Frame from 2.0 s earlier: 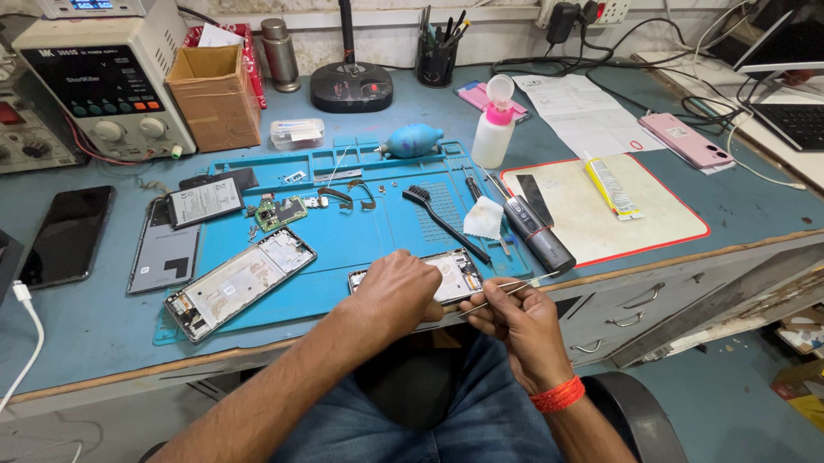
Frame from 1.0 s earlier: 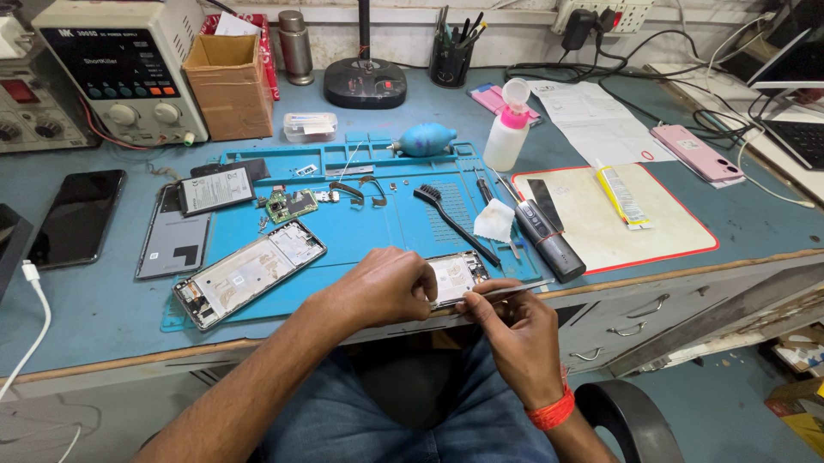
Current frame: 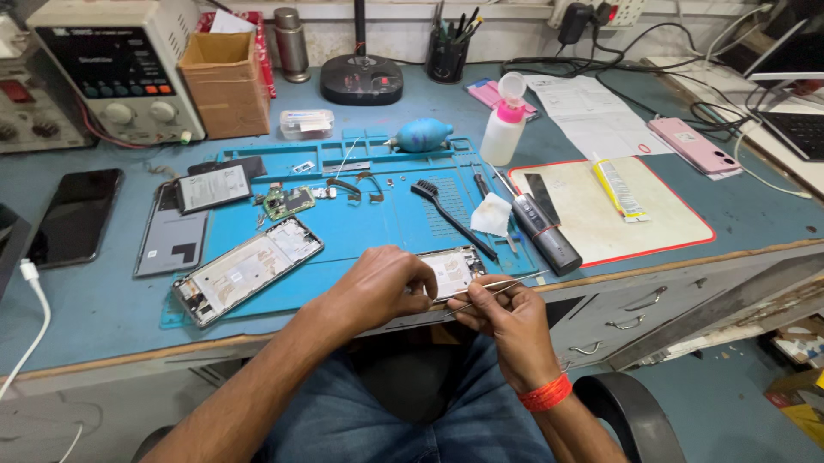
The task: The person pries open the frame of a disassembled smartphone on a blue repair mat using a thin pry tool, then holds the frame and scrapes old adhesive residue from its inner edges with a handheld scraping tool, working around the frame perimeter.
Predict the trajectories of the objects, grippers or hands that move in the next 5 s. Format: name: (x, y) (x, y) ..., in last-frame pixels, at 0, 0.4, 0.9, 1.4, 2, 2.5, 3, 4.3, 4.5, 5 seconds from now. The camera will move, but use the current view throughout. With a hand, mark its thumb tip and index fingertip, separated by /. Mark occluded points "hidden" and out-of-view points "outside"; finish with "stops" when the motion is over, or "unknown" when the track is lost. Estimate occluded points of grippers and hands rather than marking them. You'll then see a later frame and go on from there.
left hand: (421, 302)/(429, 292) (423, 297)/(422, 292) (418, 300)/(426, 287) (414, 307)/(425, 290) (417, 305)/(431, 293) (425, 303)/(424, 296) (429, 290)/(430, 286) (424, 288)/(430, 277) (420, 274)/(429, 251) (407, 323)/(407, 248)
right hand: (478, 286)/(472, 283) (476, 285)/(469, 281) (485, 284)/(478, 283) (468, 291)/(466, 284) (476, 285)/(469, 284) (476, 284)/(470, 281) (478, 283)/(472, 280) (487, 278)/(480, 276) (488, 277)/(480, 275) (497, 290)/(487, 287)

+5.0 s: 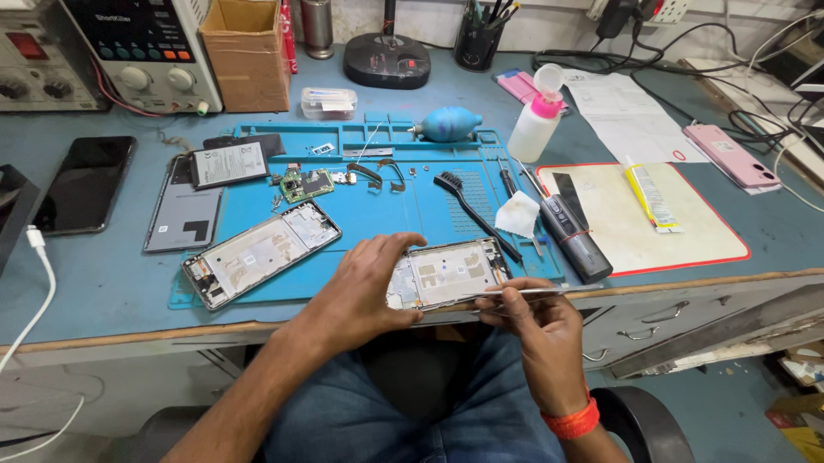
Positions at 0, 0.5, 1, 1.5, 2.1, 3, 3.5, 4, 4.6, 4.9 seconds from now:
silver smartphone frame with blue star mark: (440, 275) (439, 241) (437, 209) (429, 206) (432, 211) (433, 229) (402, 221) stops
metal tweezers: (519, 293) (538, 238) (533, 169) (513, 149) (509, 145) (489, 158) (476, 183) (492, 173) (491, 167) (489, 162)
left hand: (418, 318)/(423, 241) (416, 292)/(394, 224) (407, 256)/(381, 175) (408, 243)/(349, 139) (397, 245)/(372, 166) (386, 228)/(425, 218) (411, 232)/(410, 204) (415, 229)/(419, 200) stops
right hand: (513, 291)/(502, 287) (534, 265)/(520, 264) (558, 202)/(531, 236) (516, 212)/(525, 241) (525, 209)/(527, 244) (478, 246)/(473, 253) (510, 221)/(477, 247) (538, 218)/(504, 231) (528, 226)/(511, 234) (514, 230)/(509, 230)

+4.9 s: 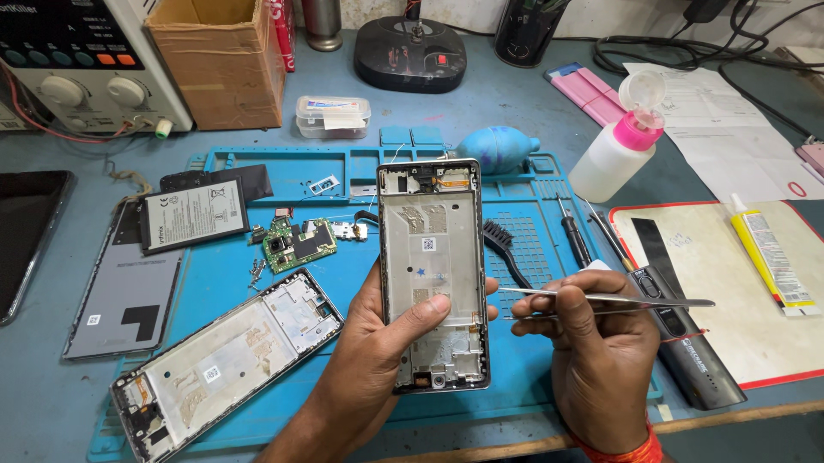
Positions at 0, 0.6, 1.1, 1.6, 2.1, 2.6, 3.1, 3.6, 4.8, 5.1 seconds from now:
silver smartphone frame with blue star mark: (433, 275) (433, 278) (433, 277) (417, 274) (423, 273) (419, 270) (404, 257) (413, 258) (416, 262) (420, 265)
metal tweezers: (609, 302) (615, 312) (623, 299) (533, 305) (530, 330) stops
long thin black pry tool: (603, 235) (603, 235) (603, 235) (603, 235) (586, 212) (576, 203) (553, 253) (637, 195) (587, 219) (653, 234)
black cleaning brush: (515, 270) (515, 270) (515, 270) (515, 270) (515, 270) (515, 270) (515, 270) (515, 270) (590, 258) (591, 247)
small white cloth: (596, 268) (596, 268) (596, 268) (596, 268) (596, 268) (524, 257) (522, 236) (522, 236) (572, 250) (593, 250)
small black screwdriver: (574, 239) (574, 239) (574, 239) (574, 239) (574, 239) (543, 215) (586, 207) stops
left hand: (445, 296)/(451, 244) (444, 298)/(446, 243) (444, 298)/(447, 247) (429, 292)/(431, 239) (436, 290)/(433, 240) (431, 285)/(431, 233) (418, 272)/(418, 233) (427, 275)/(429, 234) (430, 277)/(433, 232) (433, 283)/(437, 235)
right hand: (574, 293)/(564, 287) (545, 307)/(555, 294) (545, 306)/(556, 278) (509, 328)/(518, 277) (583, 240)/(586, 231) (559, 225)/(582, 221) (550, 245)/(557, 232) (603, 203)/(620, 187) (578, 244)/(603, 240) (632, 217)/(581, 247)

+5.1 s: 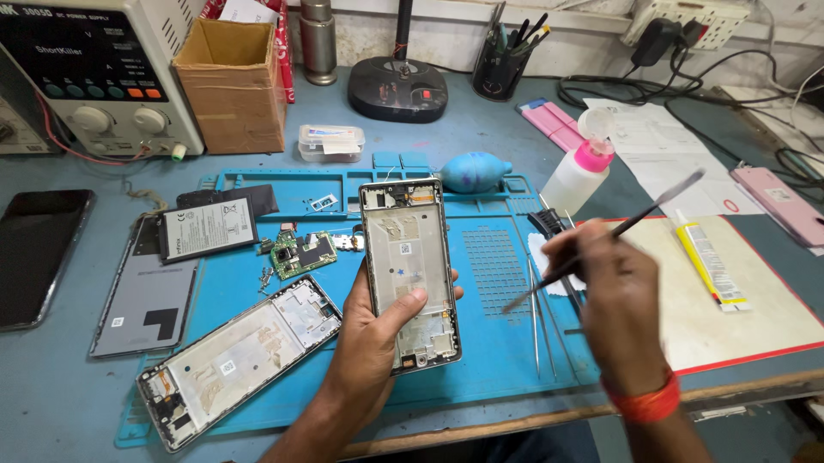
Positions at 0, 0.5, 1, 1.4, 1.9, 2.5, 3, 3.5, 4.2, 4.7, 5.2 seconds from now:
silver smartphone frame with blue star mark: (409, 275) (411, 281) (412, 288) (409, 286) (404, 283) (399, 285) (409, 291) (409, 289) (405, 286) (404, 288) (410, 293)
long thin black pry tool: (605, 240) (600, 267) (593, 280) (608, 299) (593, 315) (566, 313) (586, 278) (608, 302) (575, 339) (575, 274) (580, 265)
left hand: (422, 291)/(424, 248) (423, 302)/(424, 255) (424, 308)/(424, 261) (424, 307)/(424, 259) (421, 308)/(415, 258) (415, 310)/(407, 264) (425, 312)/(426, 263) (426, 313)/(425, 262) (423, 315)/(422, 266) stops
right hand: (592, 230)/(552, 257) (528, 280)/(523, 273) (507, 285)/(518, 281) (498, 297)/(511, 294) (477, 301)/(495, 294) (457, 295)/(471, 292) (497, 292)/(503, 291) (497, 291)/(510, 289) (463, 295)/(478, 291) (487, 277)/(494, 277) (510, 277)/(507, 272)

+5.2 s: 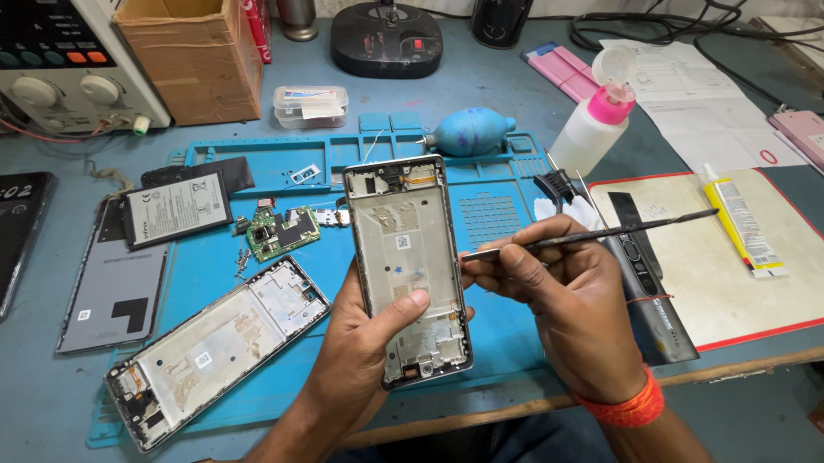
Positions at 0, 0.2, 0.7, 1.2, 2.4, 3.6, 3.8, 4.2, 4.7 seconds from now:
silver smartphone frame with blue star mark: (407, 269) (421, 282) (434, 336) (476, 313) (415, 305) (425, 288) (428, 290) stops
long thin black pry tool: (592, 234) (603, 224) (632, 246) (678, 303) (561, 280) (562, 257) (568, 262) (595, 265) (610, 272)
left hand: (422, 293)/(421, 245) (428, 300)/(421, 241) (433, 355)/(437, 265) (356, 249)/(475, 280) (373, 325)/(378, 225) (408, 336)/(406, 208) (405, 337)/(405, 212) (412, 356)/(404, 216) (415, 362)/(412, 210)
right hand: (514, 248)/(511, 242) (519, 243)/(512, 239) (535, 270)/(539, 263) (590, 267)/(609, 265) (478, 316)/(478, 305) (481, 301)/(482, 289) (485, 304)/(488, 292) (496, 313)/(500, 302) (489, 323)/(494, 309)

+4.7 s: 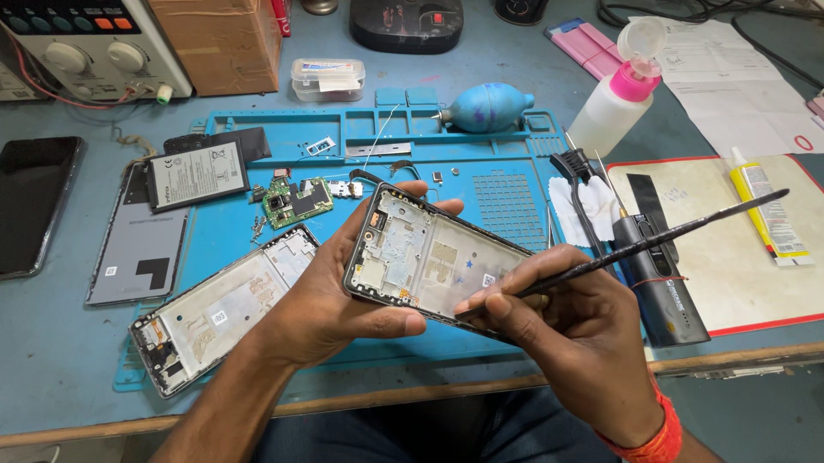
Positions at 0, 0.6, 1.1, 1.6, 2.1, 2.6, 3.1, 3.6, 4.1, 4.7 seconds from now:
silver smartphone frame with blue star mark: (440, 265) (426, 265) (413, 272) (415, 268) (414, 269) (413, 274) (412, 275) (411, 269) (419, 269) (412, 243)
long thin black pry tool: (623, 253) (558, 259) (565, 267) (555, 268) (567, 282) (579, 299) (577, 347) (540, 251) (557, 238) (570, 232)
left hand: (421, 331)/(425, 185) (417, 250)/(407, 190) (364, 242)/(381, 189) (329, 247)/(383, 192) (337, 252)/(382, 195) (353, 259)/(377, 203) (356, 248)/(370, 203) (333, 240)/(375, 198) (325, 244)/(365, 191) (374, 202)/(360, 163)
right hand: (497, 300)/(502, 287) (475, 292)/(478, 284) (474, 298)/(481, 288) (465, 302)/(473, 292) (463, 308)/(470, 299) (456, 320)/(466, 307) (447, 329)/(454, 320) (449, 300)/(454, 291) (477, 276)/(479, 272) (579, 247)/(590, 220)

